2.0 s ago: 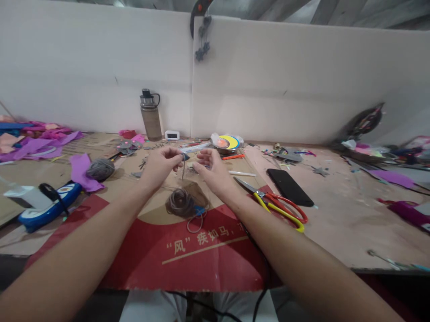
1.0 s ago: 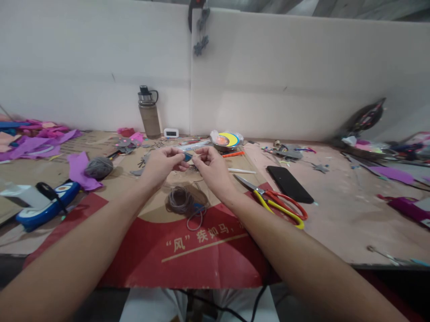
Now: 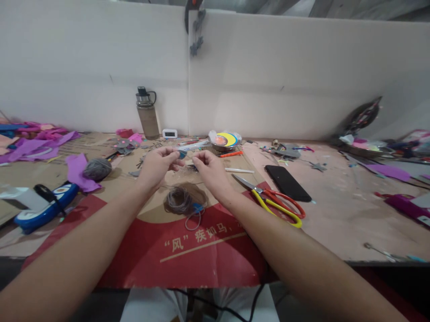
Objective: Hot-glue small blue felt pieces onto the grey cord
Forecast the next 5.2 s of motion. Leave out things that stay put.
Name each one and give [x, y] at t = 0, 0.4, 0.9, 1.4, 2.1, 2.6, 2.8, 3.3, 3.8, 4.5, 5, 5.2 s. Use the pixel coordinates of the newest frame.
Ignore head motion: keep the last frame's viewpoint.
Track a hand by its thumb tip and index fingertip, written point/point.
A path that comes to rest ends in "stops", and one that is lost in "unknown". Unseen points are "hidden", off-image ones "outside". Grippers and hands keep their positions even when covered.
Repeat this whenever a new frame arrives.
blue hot glue gun: hidden [209, 169] [209, 167] [206, 145] [199, 149] [199, 148] [200, 148] [198, 149] [199, 148] [208, 160] [213, 166] [216, 167]
small blue felt piece: [182, 154] [158, 135] [166, 140] [168, 144] [171, 148] [171, 147] [170, 147] [171, 148] [170, 147] [164, 145] [175, 147] [181, 150]
left hand: [181, 152]/[178, 154] [154, 135]/[156, 136] [163, 140]/[161, 141] [168, 144]/[164, 147] [171, 148]/[169, 151] [170, 147]/[166, 151] [169, 147]/[165, 151] [171, 147]/[168, 151] [170, 147]/[167, 149] [163, 147]/[160, 148] [174, 149]/[172, 150] [178, 155]/[179, 152]
right hand: [192, 157]/[193, 162] [174, 182]/[180, 192] [208, 176]/[210, 177] [203, 161]/[203, 148] [197, 165]/[194, 155] stops

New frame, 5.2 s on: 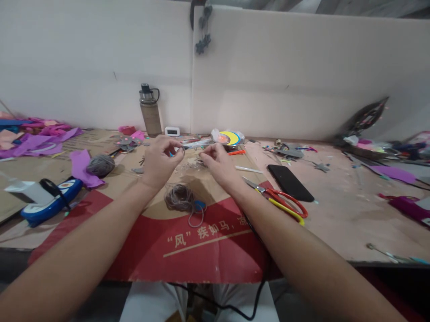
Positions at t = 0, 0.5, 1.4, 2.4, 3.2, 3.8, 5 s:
blue hot glue gun: [219, 164] [227, 165] stops
small blue felt piece: [184, 148] [189, 151] [193, 153] [194, 159] [194, 163] stops
left hand: [181, 152]/[182, 149] [187, 150]/[186, 151] [193, 154]/[190, 154] [193, 157]/[191, 160] [194, 159]/[192, 164] [191, 162]/[189, 164] [193, 163]/[191, 163]
right hand: [201, 153]/[206, 154] [193, 154]/[196, 155] [196, 152]/[195, 152] [198, 157]/[197, 160] [197, 161]/[197, 163] [195, 162]/[193, 161] [197, 162]/[196, 160]

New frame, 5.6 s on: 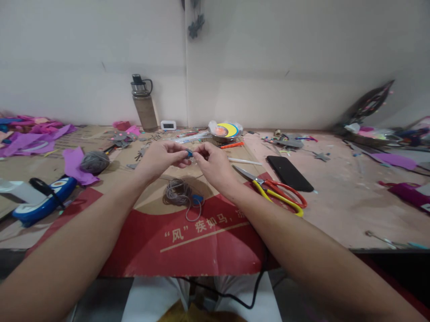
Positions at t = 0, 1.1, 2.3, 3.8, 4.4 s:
blue hot glue gun: [224, 158] [224, 158] hidden [199, 137] [199, 136]
small blue felt piece: [189, 154] [164, 137] [163, 132] [169, 138] [168, 137]
left hand: [190, 154]/[190, 153] [162, 135]/[161, 136] [161, 132]/[161, 133] [168, 138]/[164, 138] [169, 137]/[164, 139]

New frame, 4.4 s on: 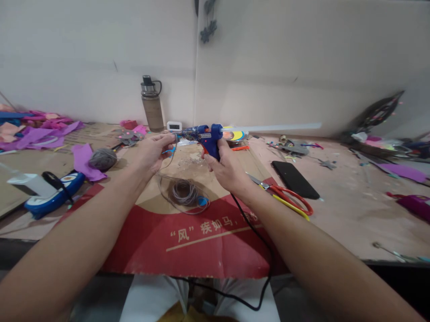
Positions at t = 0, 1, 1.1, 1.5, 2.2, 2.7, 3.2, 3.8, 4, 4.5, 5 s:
blue hot glue gun: [209, 138] [210, 137] [210, 137] [217, 135] [216, 161] [225, 163] [225, 163] [225, 163] [225, 163] hidden hidden
small blue felt piece: [177, 138] [176, 136] [176, 136] [169, 131] [157, 117] [149, 112] [163, 119] [192, 141] [193, 142] [194, 145] [196, 147]
left hand: [178, 137]/[173, 139] [176, 137]/[171, 138] [176, 137]/[172, 138] [168, 133]/[163, 134] [156, 118]/[154, 117] [148, 114]/[146, 113] [161, 120]/[160, 119] [188, 141]/[190, 139] [190, 141]/[191, 142] [193, 143]/[191, 144] [195, 146]/[193, 147]
right hand: [205, 155]/[203, 140] [206, 154]/[205, 135] [206, 154]/[205, 135] [211, 149]/[209, 140] [216, 156]/[220, 160] [201, 192]/[185, 187] [193, 183]/[182, 182] [192, 148]/[202, 144] [196, 146]/[200, 147] stops

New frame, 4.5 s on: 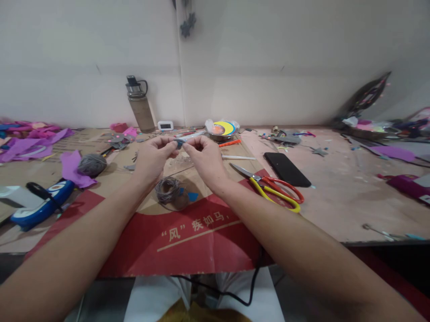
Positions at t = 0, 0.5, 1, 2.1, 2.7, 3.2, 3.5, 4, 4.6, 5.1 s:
small blue felt piece: [179, 144] [182, 146] [186, 149] [181, 153] [185, 156] [181, 156] [172, 149] [148, 128] [104, 116] [150, 127]
left hand: [179, 142]/[177, 144] [181, 145]/[179, 146] [184, 146]/[184, 148] [179, 151]/[180, 155] [183, 151]/[183, 157] [180, 155]/[180, 157] [172, 148]/[171, 150] [148, 127]/[146, 129] [105, 117]/[99, 118] [149, 126]/[146, 128]
right hand: [185, 143]/[187, 147] [185, 144]/[186, 146] [191, 147]/[192, 152] [185, 153]/[185, 152] [190, 153]/[193, 158] [185, 156]/[186, 156] [185, 153]/[186, 157] [174, 154]/[167, 143] [209, 109]/[183, 107] [176, 168]/[186, 179]

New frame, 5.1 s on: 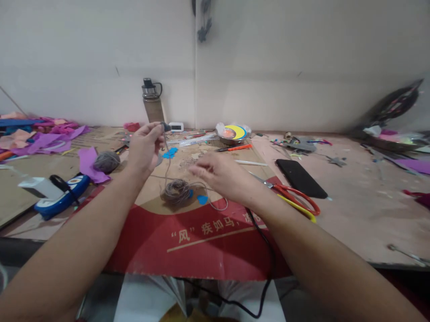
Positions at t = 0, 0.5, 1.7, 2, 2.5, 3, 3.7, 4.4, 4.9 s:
blue hot glue gun: hidden [228, 160] [220, 160] [221, 138] [210, 136] [209, 137] [208, 138] [208, 138] [213, 138]
small blue felt piece: [165, 128] [190, 143] [166, 128] [171, 131] [174, 134] [177, 135] [175, 135] stops
left hand: [165, 126]/[161, 128] [187, 143]/[186, 143] [163, 128]/[161, 129] [166, 132]/[166, 133] [170, 134]/[170, 136] [174, 135]/[172, 137] [173, 135]/[170, 136] stops
right hand: [190, 169]/[198, 181] [188, 150]/[194, 148] [221, 168]/[223, 171] [221, 154]/[218, 149] [207, 152]/[205, 145] [206, 154]/[203, 145] [206, 154]/[202, 138] [207, 155]/[202, 133] [207, 153]/[205, 143]

